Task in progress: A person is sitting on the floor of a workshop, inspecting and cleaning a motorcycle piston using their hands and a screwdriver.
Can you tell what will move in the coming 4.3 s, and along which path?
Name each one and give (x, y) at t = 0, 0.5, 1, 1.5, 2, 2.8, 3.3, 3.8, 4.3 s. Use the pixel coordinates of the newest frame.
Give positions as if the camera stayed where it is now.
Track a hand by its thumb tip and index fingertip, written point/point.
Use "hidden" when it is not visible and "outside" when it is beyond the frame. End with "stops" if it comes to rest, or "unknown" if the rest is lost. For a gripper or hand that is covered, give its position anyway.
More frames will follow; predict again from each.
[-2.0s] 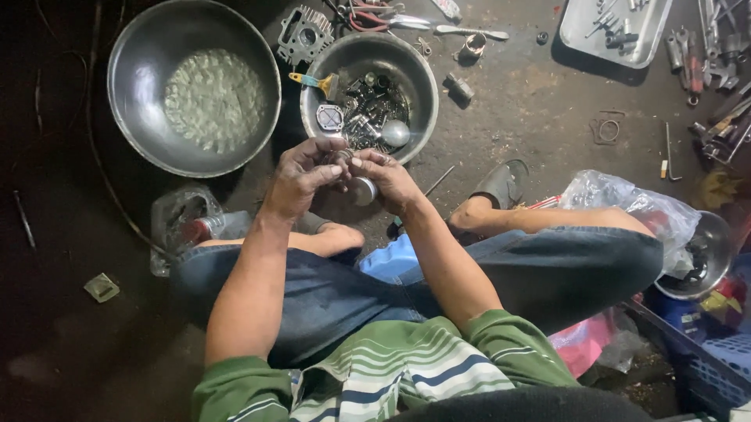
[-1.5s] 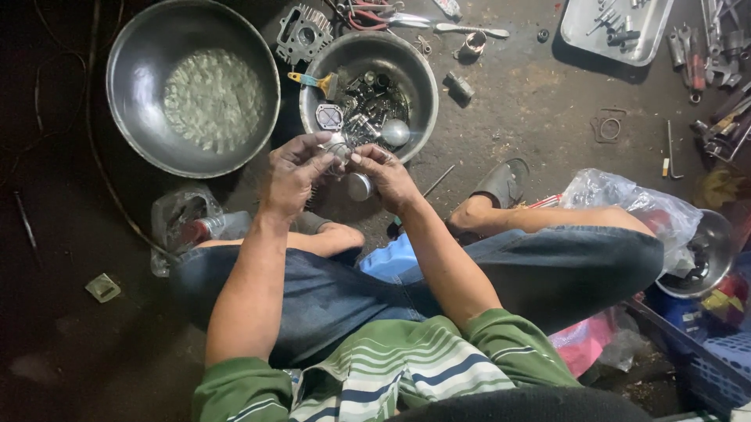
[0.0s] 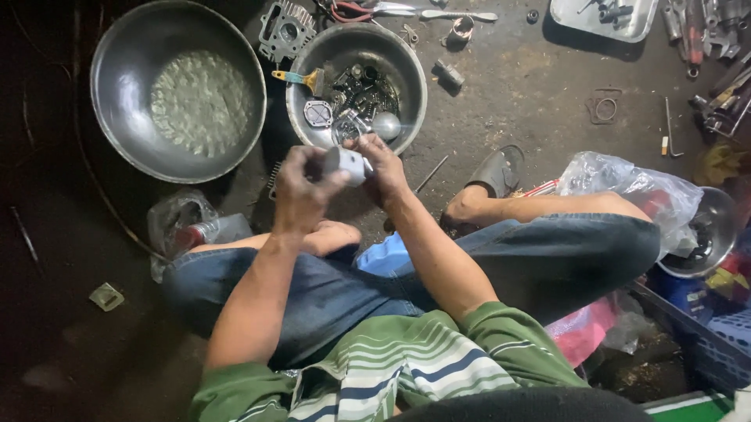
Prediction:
silver motorcycle piston: (346, 166) (313, 137) (340, 144) (356, 165) (368, 157) (354, 153) stops
left hand: (347, 174)/(326, 157) (303, 134)/(296, 134) (315, 134)/(317, 138) (292, 124)/(305, 111) (316, 150)/(319, 146) (342, 163)/(351, 153) (342, 165)/(350, 160) (340, 167)/(347, 164) (346, 168)/(333, 161)
right hand: (361, 137)/(359, 143) (376, 150)/(376, 140) (331, 167)/(324, 126) (366, 160)/(336, 159) (386, 151)/(343, 148) (368, 159)/(344, 131) (362, 162)/(350, 144) (351, 159)/(349, 142) (345, 168)/(349, 141)

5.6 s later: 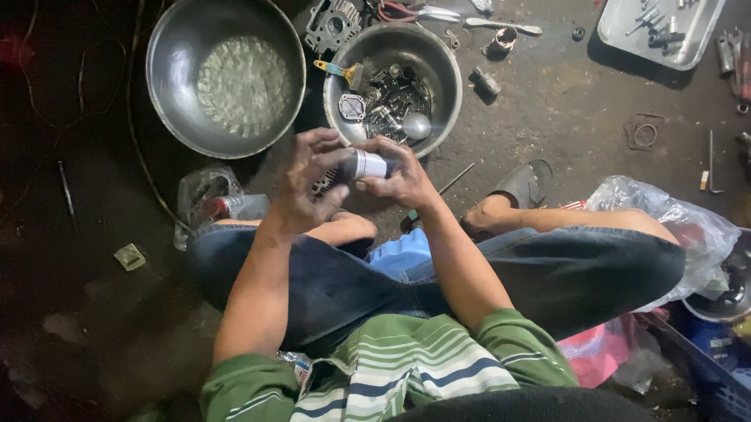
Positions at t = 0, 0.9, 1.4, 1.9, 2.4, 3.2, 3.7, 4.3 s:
silver motorcycle piston: (364, 166) (375, 208) (377, 186) (359, 206) (384, 178) (384, 195) (381, 189) (396, 173)
thin metal piston ring: hidden (336, 175) (339, 158) hidden hidden (337, 174) (332, 167) hidden
left hand: (347, 184)/(353, 149) (338, 172)/(338, 166) (321, 159)/(323, 164) (280, 159)/(282, 157) (327, 185)/(331, 182) (322, 164)/(324, 170) (312, 159)/(316, 171) (341, 180)/(340, 179)
right hand: (356, 190)/(354, 155) (395, 238)/(353, 200) (401, 190)/(359, 170) (350, 238)/(337, 194) (389, 180)/(364, 175) (405, 188)/(365, 192) (402, 176)/(362, 183) (421, 158)/(382, 165)

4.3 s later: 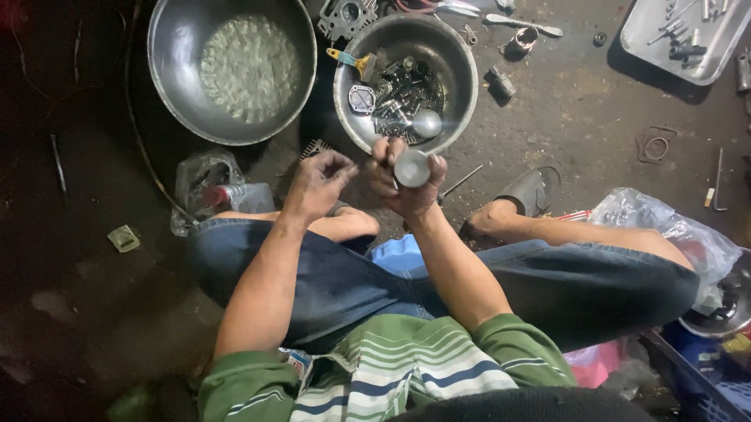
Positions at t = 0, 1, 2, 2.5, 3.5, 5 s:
silver motorcycle piston: (412, 169) (398, 176) (383, 158) (369, 159) (363, 156) (372, 155)
thin metal piston ring: hidden (355, 153) (344, 138) (347, 137) (357, 148) (370, 149)
left hand: (352, 170)/(350, 169) (340, 148)/(342, 157) (335, 147)/(341, 144) (345, 152)/(346, 144) (345, 171)/(369, 166) (371, 167)/(370, 167)
right hand: (439, 155)/(398, 159) (422, 164)/(383, 168) (403, 146)/(373, 142) (375, 168)/(368, 134) (353, 187)/(374, 132) (390, 142)/(375, 146)

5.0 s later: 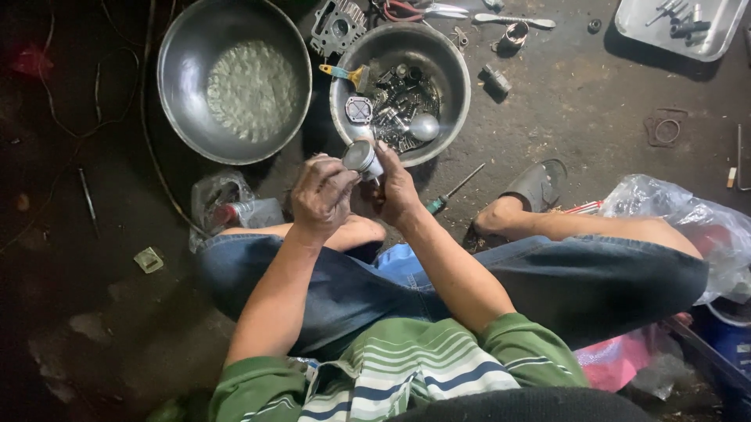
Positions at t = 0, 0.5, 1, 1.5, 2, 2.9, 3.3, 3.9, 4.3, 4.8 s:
silver motorcycle piston: (364, 161) (368, 165) (365, 161) (366, 157) (367, 162) (396, 168) (380, 166) (358, 168) (363, 161) (360, 162)
thin metal piston ring: hidden hidden hidden hidden hidden (357, 161) (339, 161) (347, 159) (355, 152) (354, 156)
thin dark piston ring: hidden hidden hidden (375, 208) (362, 213) (361, 211) (349, 215) (355, 217) stops
left hand: (359, 173)/(358, 174) (368, 177)/(359, 178) (369, 175)/(358, 175) (362, 171)/(355, 171) (364, 173)/(347, 166) (341, 166)/(346, 160) (331, 163)/(337, 163) (341, 156)/(339, 142) (343, 167)/(351, 159) (348, 168)/(356, 164)
right hand: (379, 146)/(367, 151) (378, 138)/(366, 157) (370, 149)/(364, 150) (363, 157)/(358, 146) (380, 143)/(360, 164) (423, 144)/(378, 163) (407, 145)/(360, 156) (387, 140)/(347, 170) (380, 140)/(345, 172) (379, 142)/(354, 169)

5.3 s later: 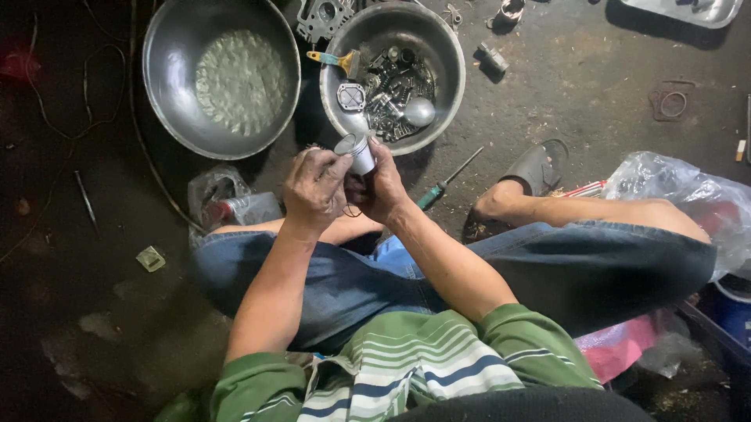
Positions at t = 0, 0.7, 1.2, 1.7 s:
thin dark piston ring: (353, 206) (371, 198) hidden hidden
left hand: (344, 161)/(352, 158) (355, 163)/(346, 159) (359, 167)/(348, 168) (363, 171)/(355, 171)
right hand: (376, 135)/(352, 161) (361, 152)/(357, 152) (374, 139)/(365, 156) (377, 139)/(364, 143)

